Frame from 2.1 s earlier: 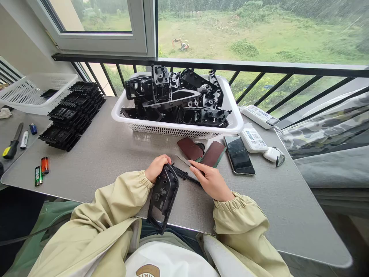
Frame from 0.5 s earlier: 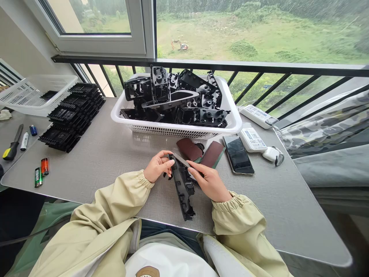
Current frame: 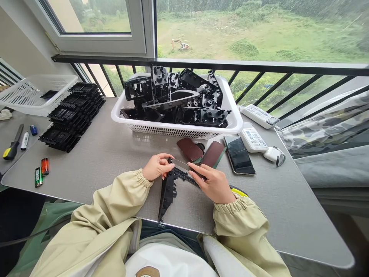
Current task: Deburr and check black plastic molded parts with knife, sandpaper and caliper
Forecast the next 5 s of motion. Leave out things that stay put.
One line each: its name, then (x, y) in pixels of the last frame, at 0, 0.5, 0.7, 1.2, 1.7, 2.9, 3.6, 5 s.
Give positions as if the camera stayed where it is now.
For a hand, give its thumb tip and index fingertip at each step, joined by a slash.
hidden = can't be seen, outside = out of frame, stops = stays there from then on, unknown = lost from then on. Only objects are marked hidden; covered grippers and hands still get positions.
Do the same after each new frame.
black plastic molded part: (168, 190) (169, 191) (169, 191) (172, 193) (190, 184) (183, 151) (182, 151) (175, 152)
metal file with black and yellow handle: (196, 172) (196, 173) (198, 173) (200, 167) (208, 163) (192, 172) (193, 172) (189, 175)
left hand: (179, 165)/(175, 159) (179, 166)/(174, 160) (179, 166)/(174, 160) (176, 159)/(171, 160) (170, 154)/(166, 154) (168, 155)/(161, 156) (171, 155)/(158, 154) (169, 156)/(156, 149)
right hand: (190, 171)/(187, 164) (190, 171)/(187, 164) (190, 170)/(187, 164) (195, 166)/(191, 159) (204, 162)/(201, 155) (188, 171)/(183, 165) (188, 171)/(183, 165) (185, 174)/(182, 160)

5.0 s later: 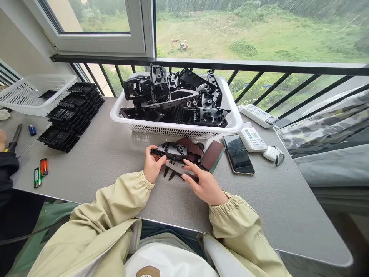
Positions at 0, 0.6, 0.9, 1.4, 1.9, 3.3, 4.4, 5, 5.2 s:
black plastic molded part: (174, 152) (177, 153) (177, 153) (177, 153) (177, 153) (165, 152) (161, 150) (158, 150) (157, 150)
left hand: (168, 156)/(155, 149) (167, 159)/(159, 154) (166, 159)/(160, 154) (165, 159)/(160, 154) (167, 160)/(159, 154) (171, 155)/(168, 156) (172, 158)/(170, 157) stops
right hand: (185, 174)/(182, 159) (185, 172)/(186, 174) (185, 173)/(183, 177) (186, 172)/(182, 170) (186, 172)/(182, 170) (183, 178)/(180, 159) (186, 173)/(183, 171) stops

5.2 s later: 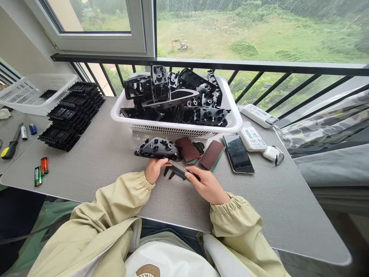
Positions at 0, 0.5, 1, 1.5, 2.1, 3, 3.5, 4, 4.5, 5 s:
black plastic molded part: (157, 149) (156, 147) (159, 150) (158, 149) (149, 152) (150, 151) (151, 149) (148, 150) (148, 152) (150, 149)
metal file with black and yellow handle: (190, 173) (190, 173) (188, 176) (187, 177) (191, 172) (192, 174) (194, 172) (197, 168) stops
left hand: (168, 158)/(173, 155) (167, 156)/(172, 152) (169, 158)/(172, 156) (173, 163)/(175, 158) (168, 157)/(173, 153) (168, 157)/(173, 154) (170, 157)/(170, 152) (169, 154)/(170, 148) (169, 157)/(173, 151) (169, 155)/(171, 152)
right hand: (186, 172)/(182, 171) (186, 172)/(182, 171) (184, 177)/(179, 163) (184, 178)/(175, 169) (187, 172)/(182, 168) (187, 174)/(181, 169) (189, 171)/(186, 163) (192, 167)/(189, 164) (188, 170)/(185, 165) (190, 169)/(188, 162)

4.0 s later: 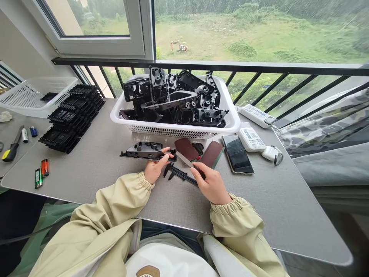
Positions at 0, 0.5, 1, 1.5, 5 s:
black plastic molded part: (148, 152) (147, 153) (149, 150) (155, 148) (172, 148)
metal file with black and yellow handle: (197, 168) (193, 171) (194, 169) (209, 178) (195, 182)
left hand: (169, 155)/(169, 149) (168, 158)/(172, 152) (168, 156)/(171, 153) (170, 158)/(166, 162) (196, 187)/(183, 181)
right hand: (191, 167)/(188, 165) (188, 170)/(184, 166) (190, 169)/(187, 163) (202, 163)/(196, 163) (192, 154)/(185, 154)

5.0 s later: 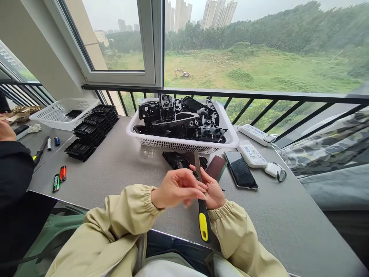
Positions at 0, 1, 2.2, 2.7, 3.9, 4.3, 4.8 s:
black plastic molded part: (179, 160) (170, 160) (164, 159) (169, 161) (168, 158) (165, 156) (162, 157)
metal file with black and yellow handle: (201, 194) (198, 193) (199, 180) (205, 201) (192, 207) (195, 206) (193, 204)
left hand: (201, 189)/(190, 187) (176, 169)/(174, 167) (170, 163)/(171, 167) (171, 164)/(167, 161) (171, 165)/(170, 167) (171, 166)/(164, 165) (164, 164)/(162, 167)
right hand: (197, 167)/(190, 166) (192, 174)/(186, 174) (192, 180)/(190, 177) (202, 175)/(195, 179) (183, 185)/(180, 190) (185, 183)/(182, 188) (183, 185)/(179, 191)

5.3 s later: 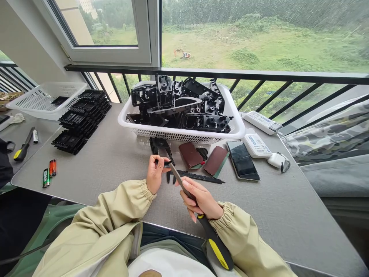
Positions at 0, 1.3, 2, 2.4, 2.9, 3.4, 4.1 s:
black plastic molded part: (160, 150) (158, 150) (175, 158) (189, 161) (195, 161) (186, 160) (187, 159)
metal file with black and yellow handle: (193, 202) (193, 201) (196, 195) (199, 189) (198, 190) (201, 188) (193, 178)
left hand: (162, 158)/(161, 161) (166, 160)/(162, 160) (167, 164)/(164, 165) (171, 167)/(173, 159) (171, 161)/(171, 160) (171, 160)/(167, 159) (166, 157)/(167, 158)
right hand: (182, 180)/(177, 185) (181, 180)/(177, 184) (191, 175)/(184, 174) (198, 173)/(186, 164) (194, 173)/(182, 164) (198, 170)/(188, 163) (186, 176)/(181, 168)

